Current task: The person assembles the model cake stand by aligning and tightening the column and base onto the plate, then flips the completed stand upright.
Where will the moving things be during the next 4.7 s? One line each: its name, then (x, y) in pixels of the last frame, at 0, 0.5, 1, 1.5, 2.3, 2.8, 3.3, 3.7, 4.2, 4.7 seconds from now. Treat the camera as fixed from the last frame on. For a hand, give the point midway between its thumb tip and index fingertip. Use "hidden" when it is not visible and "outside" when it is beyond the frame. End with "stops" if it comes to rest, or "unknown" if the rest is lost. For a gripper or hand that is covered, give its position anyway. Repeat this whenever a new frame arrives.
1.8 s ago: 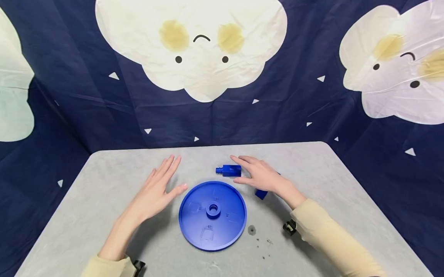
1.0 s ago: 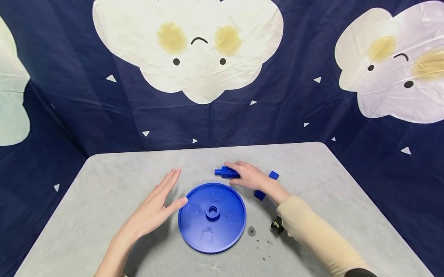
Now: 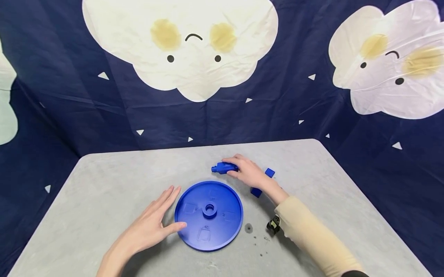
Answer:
blue cylindrical column: (225, 168) (231, 163) (234, 165) (234, 170) (229, 177) (223, 183) (217, 193) (214, 195) (212, 198) (209, 202)
left hand: (177, 205) (176, 212) (175, 215) (174, 218) unknown
right hand: (219, 167) (225, 162) (229, 163) (230, 166) (224, 172) (218, 179) (211, 188) (208, 190) (204, 195) (200, 199)

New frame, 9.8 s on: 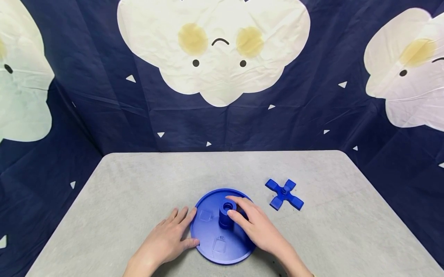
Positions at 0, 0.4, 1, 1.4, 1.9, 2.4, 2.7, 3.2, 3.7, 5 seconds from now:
right hand: (219, 204) (219, 202) (219, 206) (218, 206) (218, 207) (218, 206) (219, 205) (232, 201) (252, 199) (286, 198)

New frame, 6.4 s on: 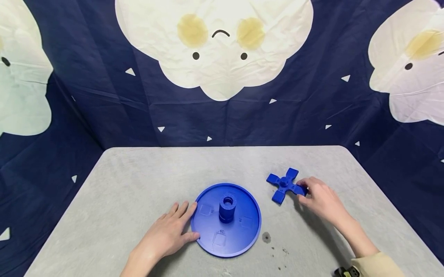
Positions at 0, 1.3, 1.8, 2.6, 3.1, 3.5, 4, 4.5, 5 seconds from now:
blue cross-shaped base: (286, 185) (277, 179) (267, 178) (241, 178) (226, 187) (222, 189) (221, 192) (225, 196) (225, 196)
right hand: (293, 192) (277, 166) (261, 164) (228, 176) (210, 189) (204, 197) (202, 201) (199, 209) (199, 212)

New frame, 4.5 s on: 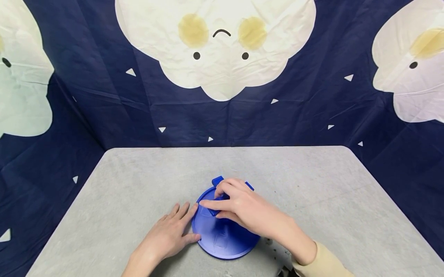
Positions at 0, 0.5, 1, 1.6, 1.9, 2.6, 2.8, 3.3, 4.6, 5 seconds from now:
right hand: (201, 212) (200, 214) (211, 198) (230, 196) (234, 199) (238, 211) (238, 213) (237, 203) (233, 207) (235, 208)

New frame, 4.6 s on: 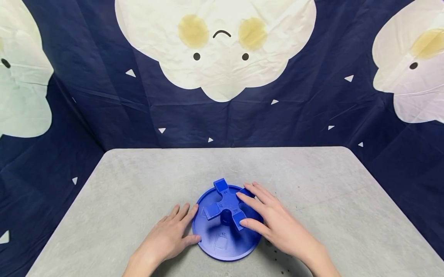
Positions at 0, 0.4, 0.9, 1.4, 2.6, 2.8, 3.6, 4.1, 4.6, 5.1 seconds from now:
right hand: (233, 208) (235, 209) (235, 207) (234, 209) (237, 209) (240, 206) (251, 203) stops

